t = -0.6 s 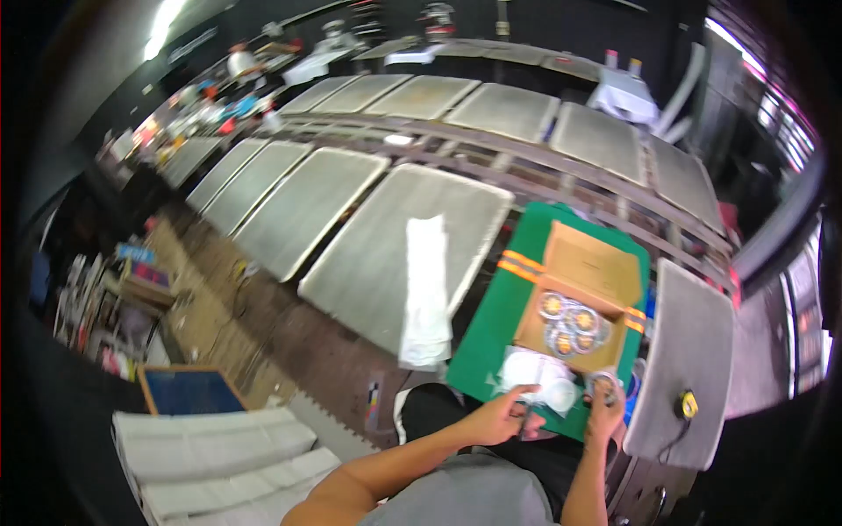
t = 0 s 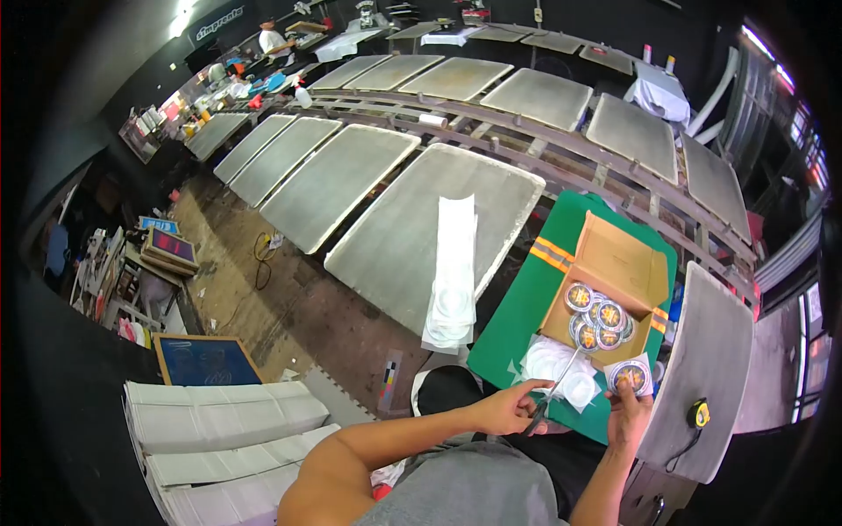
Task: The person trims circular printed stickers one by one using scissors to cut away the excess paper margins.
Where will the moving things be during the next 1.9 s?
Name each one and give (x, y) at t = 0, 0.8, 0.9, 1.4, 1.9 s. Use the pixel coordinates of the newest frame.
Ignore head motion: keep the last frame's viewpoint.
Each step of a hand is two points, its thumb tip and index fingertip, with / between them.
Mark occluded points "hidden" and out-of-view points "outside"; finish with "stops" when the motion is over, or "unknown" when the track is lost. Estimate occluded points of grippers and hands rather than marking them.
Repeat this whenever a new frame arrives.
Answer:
black-handled scissors: (547, 398) (571, 410) (572, 414) (572, 418) (580, 414)
left hand: (531, 428)/(553, 387) (563, 444)/(582, 384) (564, 444)/(583, 384) (562, 446)/(587, 394) (570, 444)/(593, 391)

